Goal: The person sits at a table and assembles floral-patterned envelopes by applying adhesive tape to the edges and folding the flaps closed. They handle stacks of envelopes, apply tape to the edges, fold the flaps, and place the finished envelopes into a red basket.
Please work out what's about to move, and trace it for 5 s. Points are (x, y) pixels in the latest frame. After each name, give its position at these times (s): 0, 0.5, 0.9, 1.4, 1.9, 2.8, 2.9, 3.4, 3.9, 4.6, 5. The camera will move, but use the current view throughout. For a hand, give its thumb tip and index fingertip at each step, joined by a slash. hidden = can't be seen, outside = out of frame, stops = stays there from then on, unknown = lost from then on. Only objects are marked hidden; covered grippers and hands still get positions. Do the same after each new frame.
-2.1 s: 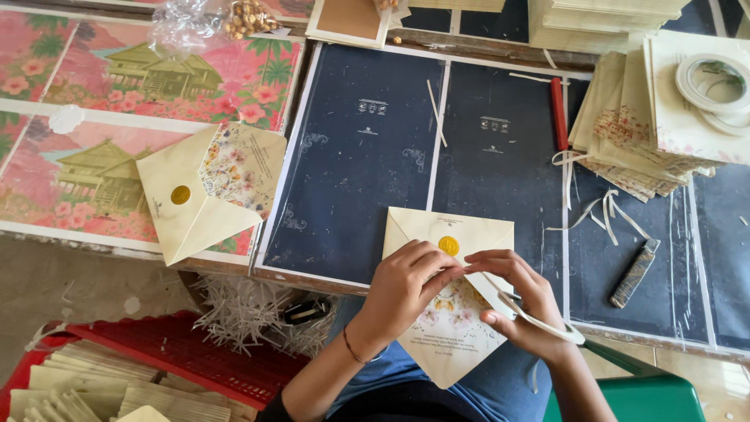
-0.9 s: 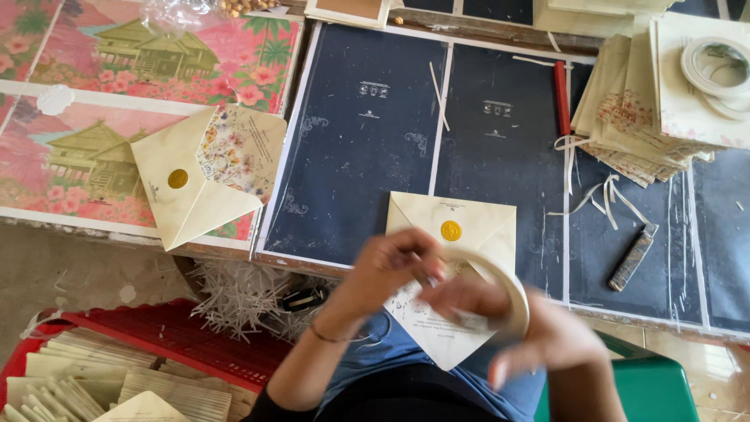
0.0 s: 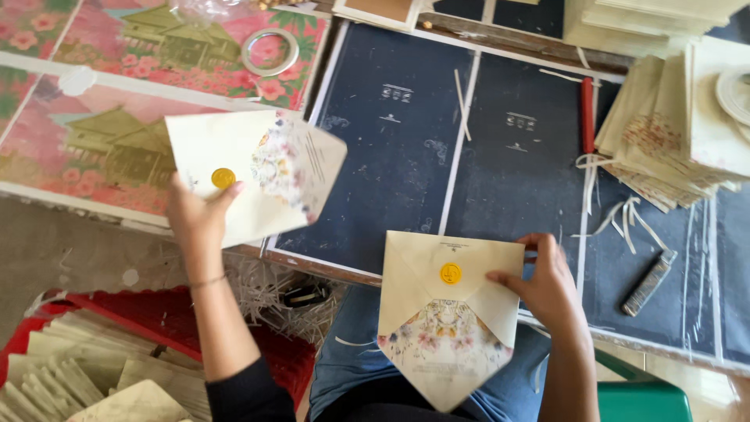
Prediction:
floral envelope with gold seal: (449, 312) (463, 320) (192, 109) (214, 181) hidden hidden hidden hidden hidden hidden hidden
floral envelope with gold seal: (252, 173) (444, 323) (182, 101) (206, 177) hidden hidden hidden hidden hidden hidden hidden
thin white tape roll: (738, 94) (738, 94) (738, 94) (738, 94) (738, 94) (710, 135) (711, 140) (741, 227) outside stops
wide cream tape roll: outside outside outside outside outside (747, 143) (747, 147) outside outside stops
large stack of floral cards: (674, 123) (674, 123) (674, 123) (674, 123) (674, 123) (674, 123) (674, 123) (674, 123) (674, 123) (677, 124) (636, 133)
small bunch of floral cards: hidden hidden hidden hidden hidden (727, 114) (720, 117) (600, 113) (474, 111) (720, 101) (677, 110)
cream monogrammed floral card: hidden hidden hidden hidden hidden hidden hidden hidden hidden (730, 106) (677, 116)
left hand: (241, 187)/(196, 171) (394, 300)/(381, 264) (112, 140)/(87, 96) (191, 211)/(175, 195) unknown
right hand: (490, 276)/(523, 246) (456, 304)/(438, 268) (632, 300)/(639, 279) (677, 292)/(678, 278) outside (709, 165)/(739, 159) (707, 168)/(739, 162) (718, 241)/(742, 243) outside (734, 161)/(732, 158) (705, 163)/(699, 171)

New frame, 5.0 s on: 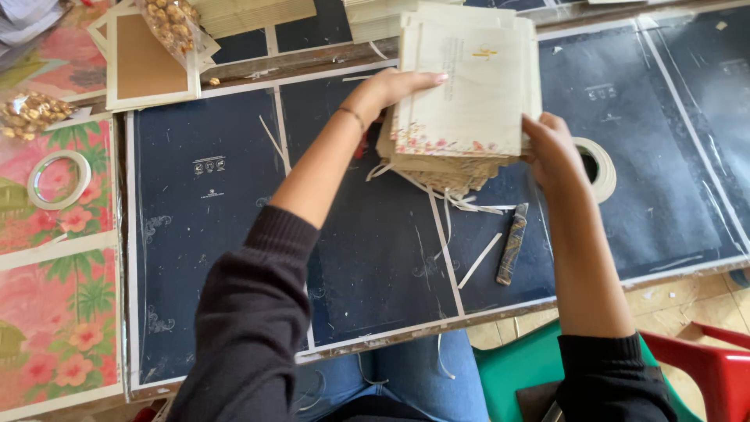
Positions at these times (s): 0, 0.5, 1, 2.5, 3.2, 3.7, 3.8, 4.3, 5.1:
thin white tape roll: (591, 168) (591, 168) (591, 168) (591, 168) (575, 171) (583, 175) (583, 173) (485, 252) (316, 348)
large stack of floral cards: (459, 103) (283, 187) (130, 272) (122, 272) stops
cream monogrammed floral card: (465, 88) (285, 183) (107, 283) hidden (341, 262) (351, 279) stops
white tape backing scraps: (471, 206) (471, 206) (471, 206) (433, 223) hidden hidden hidden hidden hidden
left hand: (444, 82)/(433, 88) (281, 180)/(269, 185) (80, 271)/(75, 265) unknown
right hand: (512, 118)/(514, 125) (341, 208)/(359, 199) (295, 281)/(292, 234) (439, 226)/(445, 211) (556, 203)/(569, 189) (582, 189)/(591, 186) (574, 196)/(588, 191) (543, 259)/(528, 265) (380, 332)/(376, 348)

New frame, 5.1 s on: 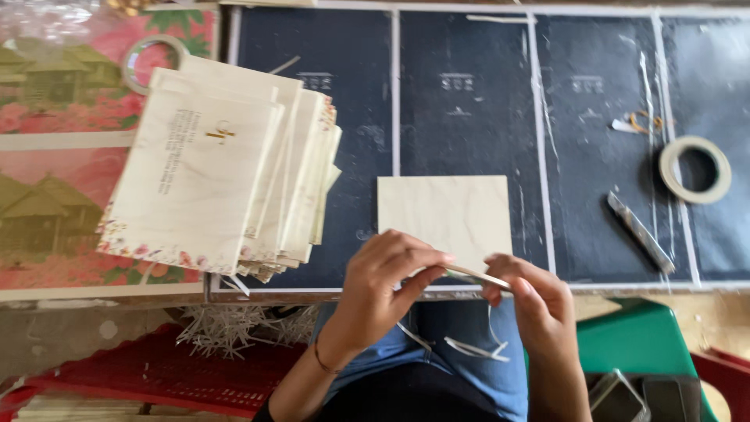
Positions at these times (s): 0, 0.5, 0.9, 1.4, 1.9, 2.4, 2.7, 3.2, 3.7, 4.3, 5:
thin white tape roll: (478, 277) (473, 299) (461, 309) (414, 340) (442, 263) (544, 328) (523, 315) (475, 289) (488, 286) (477, 285) (471, 277)
left hand: (446, 275)/(452, 261) (442, 289)/(449, 278) (446, 299)/(451, 288) (420, 316)/(423, 306) (432, 290)/(424, 280) (466, 298)/(477, 272) (455, 290)/(453, 276) (390, 274)/(400, 245) (443, 282)/(442, 277) (400, 261)/(398, 254) (406, 269)/(399, 254)
right hand: (519, 280)/(491, 298) (494, 299)/(476, 314) (488, 312)/(477, 326) (467, 337)/(435, 326) (577, 311)/(505, 268) (522, 343)/(489, 258) (479, 312)/(472, 257) (425, 268)/(431, 261) (472, 280)/(460, 255) (423, 271)/(433, 271) (419, 267)/(430, 271)

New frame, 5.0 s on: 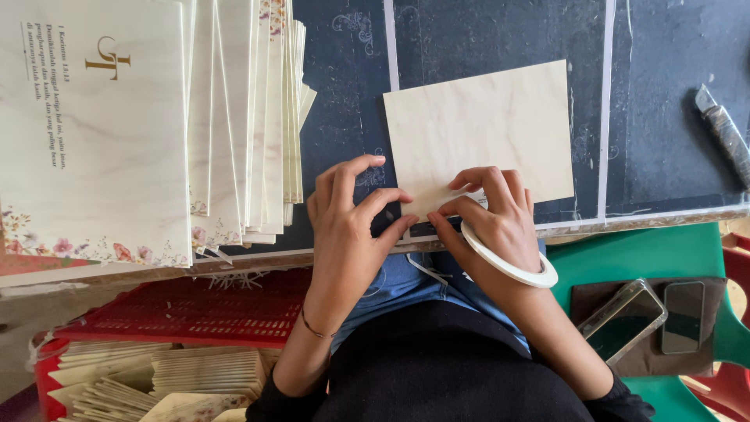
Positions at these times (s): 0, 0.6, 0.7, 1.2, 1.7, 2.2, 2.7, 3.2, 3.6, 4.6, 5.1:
thin white tape roll: (509, 252) (678, 233) (663, 230) (636, 244) (513, 269) (547, 265) (547, 244) (663, 197) (640, 186) (499, 263) (522, 250)
cream monogrammed floral card: (478, 141) (476, 141) (475, 141) (482, 133) (461, 113) (460, 116) (458, 112) (457, 109) (454, 108) (477, 123) (477, 120)
left hand: (415, 218)/(406, 202) (414, 218)/(407, 205) (413, 217)/(407, 205) (414, 198)/(405, 189) (445, 195)/(435, 190) (448, 222)/(428, 190) (461, 226)/(430, 195) (454, 217)/(430, 196) (453, 217)/(430, 196) (431, 213)/(417, 187) (433, 225)/(416, 185)
right hand: (432, 215)/(446, 219) (581, 190)/(599, 186) (576, 189)/(591, 186) (572, 191)/(583, 198) (454, 223)/(459, 222) (479, 221)/(482, 217) (474, 205)/(483, 205) (558, 163)/(577, 153) (551, 152)/(568, 148) (426, 238)/(430, 212) (453, 209)/(461, 209)

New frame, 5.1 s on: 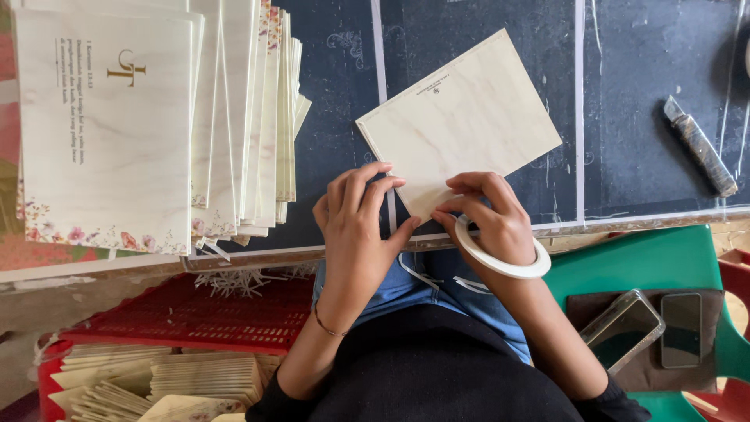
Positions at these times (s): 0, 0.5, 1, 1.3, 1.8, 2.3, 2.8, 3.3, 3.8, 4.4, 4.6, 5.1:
thin white tape roll: (502, 246) (510, 236) (653, 168) (637, 167) (595, 239) (503, 267) (519, 256) (519, 237) (569, 221) (610, 198) (597, 201) (552, 234)
cream monogrammed floral card: (459, 127) (462, 125) (464, 123) (462, 124) (489, 135) (455, 122) (451, 126) (451, 126) (452, 126) (453, 126) (452, 126) (435, 132)
left hand: (420, 224)/(402, 186) (426, 224)/(399, 189) (422, 220)/(400, 187) (422, 220)/(402, 187) (397, 173)/(380, 144) (431, 199)/(419, 189) (437, 222)/(418, 188) (446, 232)/(417, 190) (443, 226)/(418, 190) (441, 227)/(419, 190) (441, 227)/(419, 191) (399, 210)/(398, 198)
right hand: (437, 208)/(444, 208) (440, 208)/(445, 208) (561, 140)/(577, 135) (554, 138)/(569, 136) (531, 213)/(536, 214) (430, 243)/(444, 191) (459, 218)/(462, 218) (458, 215)/(464, 212) (496, 198)/(502, 194) (540, 171)/(549, 167) (537, 173)/(546, 169) (506, 193)/(512, 196)

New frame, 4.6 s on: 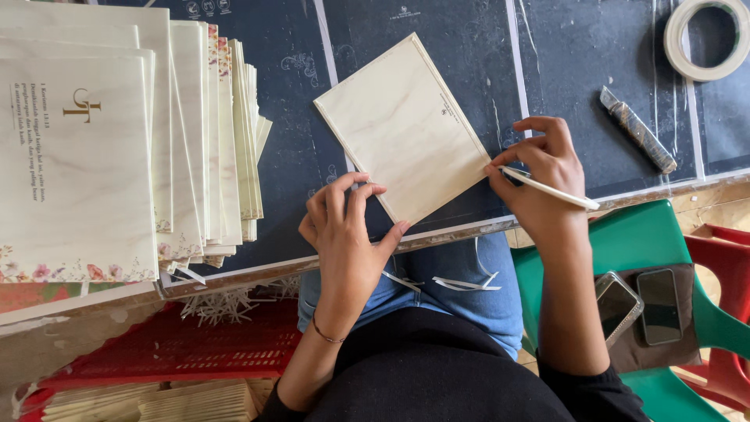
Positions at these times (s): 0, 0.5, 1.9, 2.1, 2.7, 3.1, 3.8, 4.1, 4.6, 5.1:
thin white tape roll: (548, 189) (512, 224) (454, 241) (476, 179) (623, 104) (539, 243) (633, 289) (573, 280) (479, 248) (486, 247)
cream monogrammed floral card: (403, 131) (386, 141) (371, 123) (406, 53) (497, 2) stops
cream monogrammed floral card: (75, 166) (75, 166) (75, 166) (80, 171) (269, 157) (420, 169) (458, 189) (430, 157) (426, 153) (426, 149)
left hand: (407, 228)/(381, 196) (363, 216)/(360, 204) (207, 169)/(116, 137) (201, 190)/(89, 159) (296, 232)/(296, 209) (431, 230)/(431, 205) (369, 259)/(375, 249) (336, 171)/(326, 140) (387, 233)/(379, 233) (398, 243)/(378, 235)
right hand: (491, 169)/(499, 163) (466, 190)/(471, 192) (379, 236)/(387, 195) (404, 163)/(417, 112) (563, 62)/(571, 42) (469, 199)/(467, 190) (577, 222)/(586, 207) (504, 217)/(509, 206) (409, 238)/(414, 231) (417, 227)/(418, 221)

